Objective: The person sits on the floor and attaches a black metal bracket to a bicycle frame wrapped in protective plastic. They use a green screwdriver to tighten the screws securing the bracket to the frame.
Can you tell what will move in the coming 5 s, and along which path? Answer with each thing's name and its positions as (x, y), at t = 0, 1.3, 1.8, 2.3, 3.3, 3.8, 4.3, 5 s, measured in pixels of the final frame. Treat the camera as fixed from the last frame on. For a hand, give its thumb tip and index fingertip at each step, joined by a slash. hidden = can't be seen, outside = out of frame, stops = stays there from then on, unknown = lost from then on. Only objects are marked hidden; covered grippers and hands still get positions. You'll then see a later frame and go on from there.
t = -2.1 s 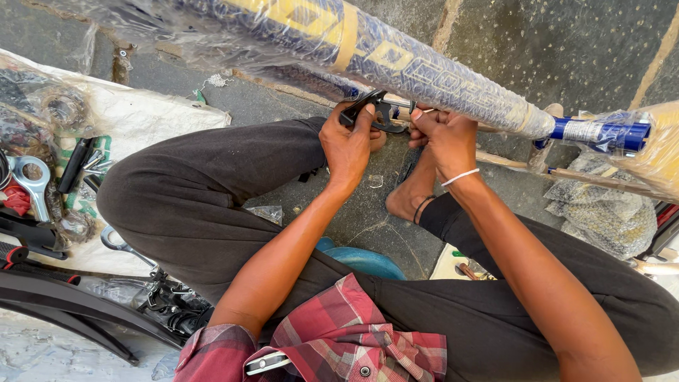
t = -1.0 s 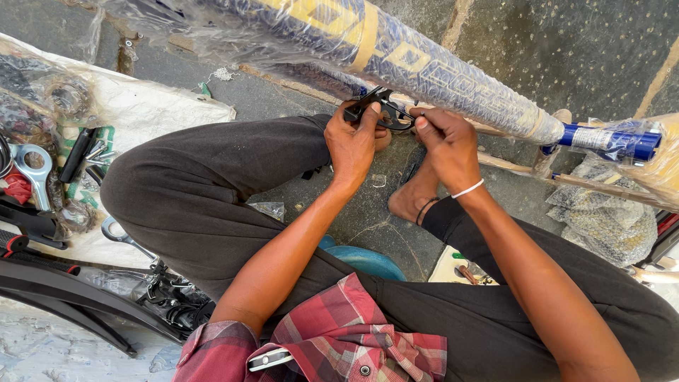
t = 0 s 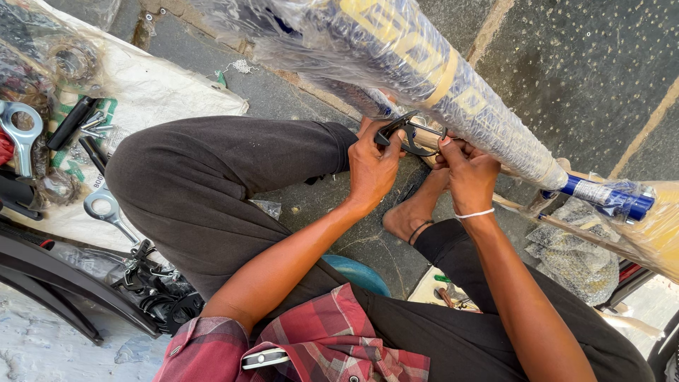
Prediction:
right hand: (446, 139)/(446, 135) (446, 137)/(442, 136) (453, 134)/(450, 134) (444, 146)/(449, 133) (436, 151)/(442, 139) (451, 140)/(435, 152) (442, 148)/(455, 134) (437, 156)/(441, 151)

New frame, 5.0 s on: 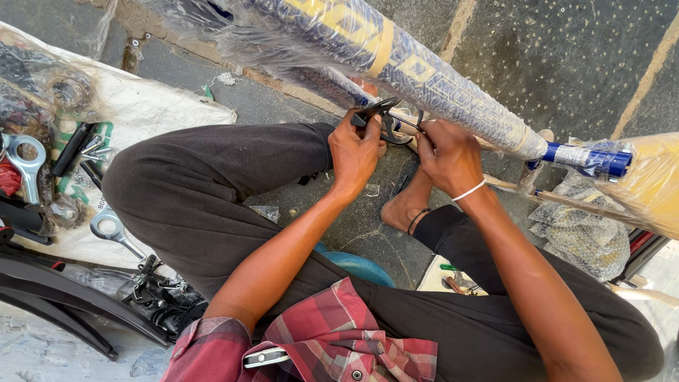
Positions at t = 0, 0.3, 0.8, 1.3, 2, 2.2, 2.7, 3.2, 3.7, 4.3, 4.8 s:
left hand: (377, 117)/(377, 119) (371, 123)/(369, 119) (369, 129)/(355, 117) (379, 135)/(373, 130) (389, 125)/(378, 137) (391, 119)/(385, 135) (386, 125)/(386, 140) (382, 124)/(385, 138) (380, 123)/(383, 135) (373, 124)/(380, 131) (376, 128)/(380, 144)
right hand: (420, 136)/(424, 130) (421, 131)/(420, 122) (418, 121)/(422, 128) (418, 129)/(415, 125) (427, 142)/(416, 126) (419, 136)/(419, 124) (420, 131)/(419, 125) (414, 121)/(414, 120) (420, 121)/(417, 125) (418, 127)/(424, 112) (422, 134)/(431, 131)

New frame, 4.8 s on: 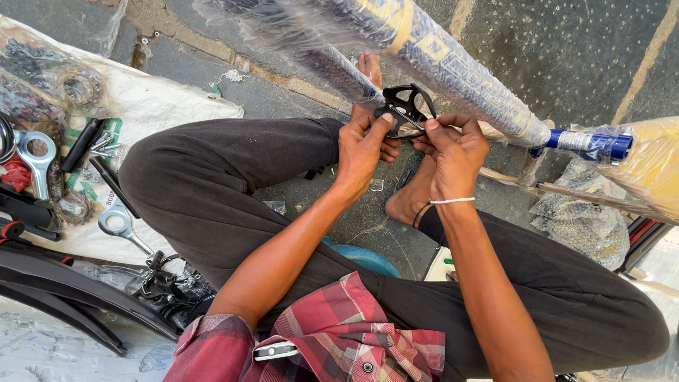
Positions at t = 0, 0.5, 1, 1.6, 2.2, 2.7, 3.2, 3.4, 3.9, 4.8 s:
black bottle cage bracket: (404, 110) (402, 111) (359, 126) (353, 135) (362, 137) (380, 153) (388, 159) (389, 158) (380, 148) (387, 151)
metal Allen key: (412, 122) (419, 129) (429, 175) hidden hidden hidden hidden hidden (401, 223) (409, 170)
small silver screw: hidden hidden hidden hidden hidden (408, 175) (408, 177) (406, 175) (400, 163) (401, 166)
left hand: (387, 116)/(390, 132) (383, 117)/(390, 130) (336, 138)/(347, 150) (326, 144)/(337, 153) (334, 144)/(343, 154) (357, 158)/(367, 167) (366, 163)/(374, 174) (362, 160)/(372, 171) (355, 151)/(366, 159) (366, 156)/(373, 167)
right hand: (432, 120)/(440, 117) (428, 138)/(431, 124) (442, 180)/(444, 167) (354, 185)/(358, 187) (360, 192)/(361, 187) (412, 181)/(415, 171) (409, 186)/(411, 174) (445, 168)/(443, 165) (410, 223)/(401, 212) (414, 179)/(417, 172)

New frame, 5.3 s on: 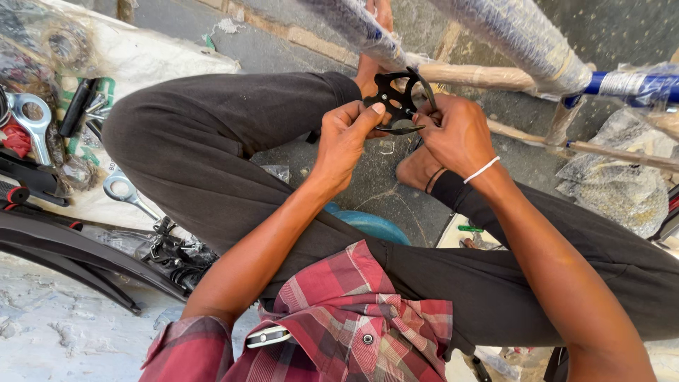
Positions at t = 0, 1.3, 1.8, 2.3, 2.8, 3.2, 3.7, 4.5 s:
black bottle cage bracket: (400, 101) (403, 46) (405, 47) (404, 48) (403, 47) (400, 42) (398, 42) (405, 49)
metal Allen key: hidden hidden hidden hidden hidden (420, 51) (426, 51) (437, 52)
left hand: (376, 105)/(379, 125) (386, 57)/(385, 78) (388, 56)/(390, 70) (388, 59)/(389, 74) (389, 58)/(389, 74) (383, 54)/(384, 73) (385, 55)/(384, 75) (386, 63)/(395, 72)
right hand: (421, 118)/(425, 116) (409, 56)/(419, 47) (413, 50)/(419, 43) (412, 52)/(417, 46) (411, 48)/(419, 49) (406, 52)/(415, 43) (419, 51)/(421, 43) (456, 57)/(454, 49)

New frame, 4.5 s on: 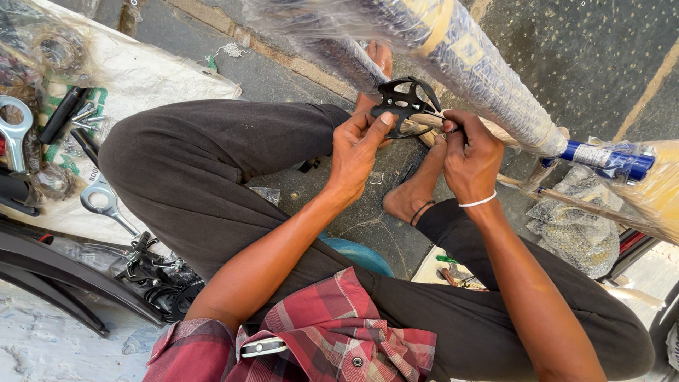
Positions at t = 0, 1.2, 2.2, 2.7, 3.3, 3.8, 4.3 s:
black bottle cage bracket: (404, 107) (403, 127) (405, 121) (400, 119) stops
metal Allen key: (433, 114) hidden (416, 101) (415, 101) (414, 99) (416, 104) (406, 102)
left hand: (386, 118)/(393, 125) (391, 140)/(395, 134) (399, 134)/(400, 136) (388, 125)/(390, 126) stops
right hand: (450, 121)/(448, 113) (438, 122)/(440, 111) (439, 118)/(430, 109) (430, 104)/(427, 113) (423, 107)/(435, 113) (427, 106)/(426, 115) (409, 110)/(405, 115)

